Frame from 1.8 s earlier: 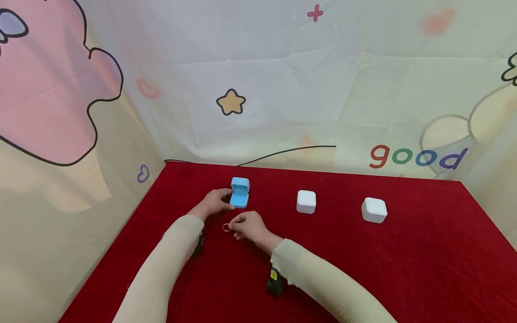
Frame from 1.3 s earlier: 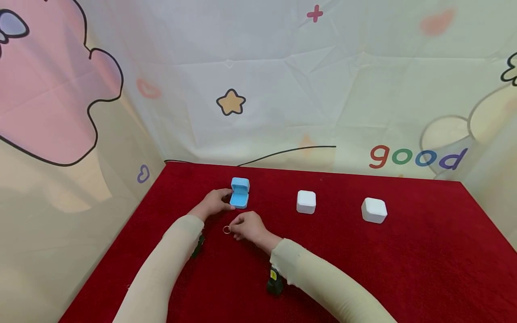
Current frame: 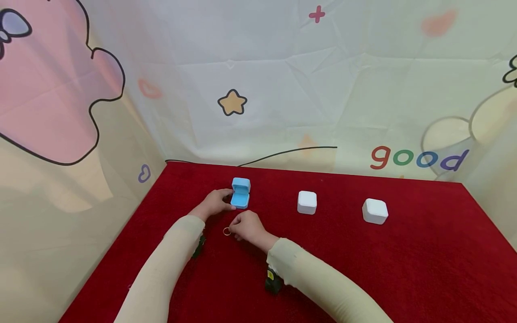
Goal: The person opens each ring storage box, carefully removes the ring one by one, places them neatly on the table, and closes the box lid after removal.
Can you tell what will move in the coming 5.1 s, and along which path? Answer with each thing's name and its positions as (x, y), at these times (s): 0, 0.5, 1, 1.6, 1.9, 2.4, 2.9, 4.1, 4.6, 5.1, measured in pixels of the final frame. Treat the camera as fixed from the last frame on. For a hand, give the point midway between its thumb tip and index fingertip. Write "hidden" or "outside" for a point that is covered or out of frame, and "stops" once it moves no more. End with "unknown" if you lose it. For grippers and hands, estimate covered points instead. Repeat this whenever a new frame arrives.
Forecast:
right hand: (234, 225) (234, 226) (235, 226) (234, 226) (234, 221) (239, 208) (251, 190) (255, 180) (253, 180) (250, 181)

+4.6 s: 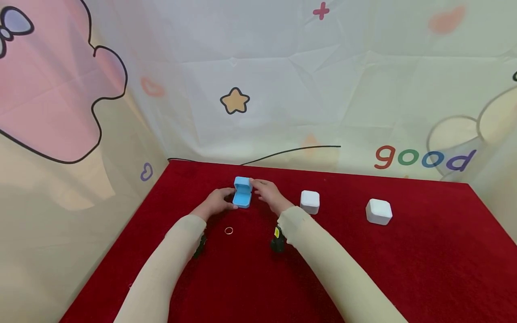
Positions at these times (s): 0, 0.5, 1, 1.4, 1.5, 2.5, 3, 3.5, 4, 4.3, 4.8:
right hand: (255, 179) (252, 180) (252, 180) (252, 181) (252, 181) (251, 184) (251, 185) (251, 187) stops

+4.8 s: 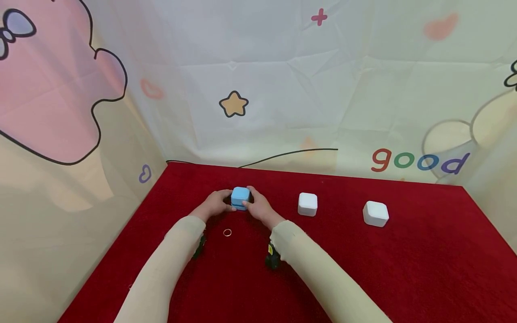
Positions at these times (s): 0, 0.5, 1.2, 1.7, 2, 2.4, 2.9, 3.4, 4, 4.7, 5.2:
right hand: (248, 191) (248, 192) (248, 194) (249, 194) (249, 193) (249, 195) (254, 196) (259, 197) (271, 199) (290, 201) (309, 193)

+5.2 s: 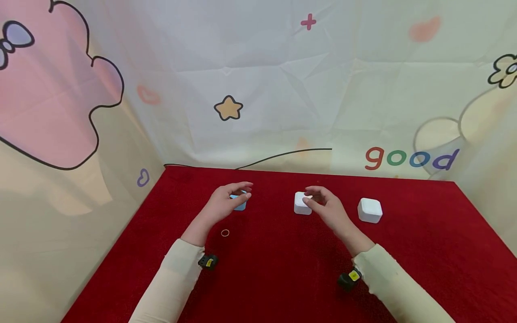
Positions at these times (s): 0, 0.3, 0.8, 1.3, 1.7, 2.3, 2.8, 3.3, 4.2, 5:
left hand: (254, 188) (264, 189) (278, 191) (286, 193) (288, 194) (291, 196) (297, 198) stops
right hand: (304, 192) (312, 189) (320, 189) (324, 189) (322, 190) (316, 196) (311, 196) (308, 197) stops

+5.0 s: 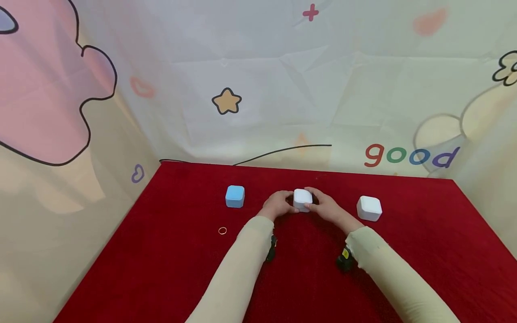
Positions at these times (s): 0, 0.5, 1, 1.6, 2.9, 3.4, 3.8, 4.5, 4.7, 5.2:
right hand: (304, 194) (304, 192) (305, 191) (305, 189) (306, 185) stops

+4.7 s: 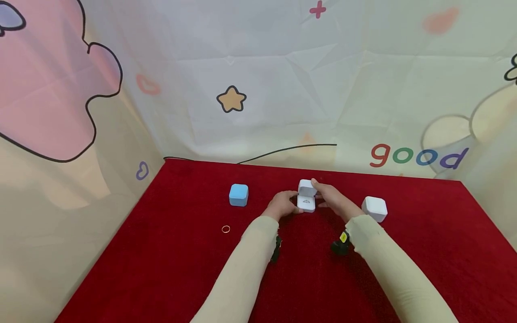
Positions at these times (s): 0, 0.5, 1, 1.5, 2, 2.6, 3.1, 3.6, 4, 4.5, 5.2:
right hand: (309, 182) (313, 182) (317, 181) (324, 180) (326, 184) (318, 191) (314, 197) (311, 198) stops

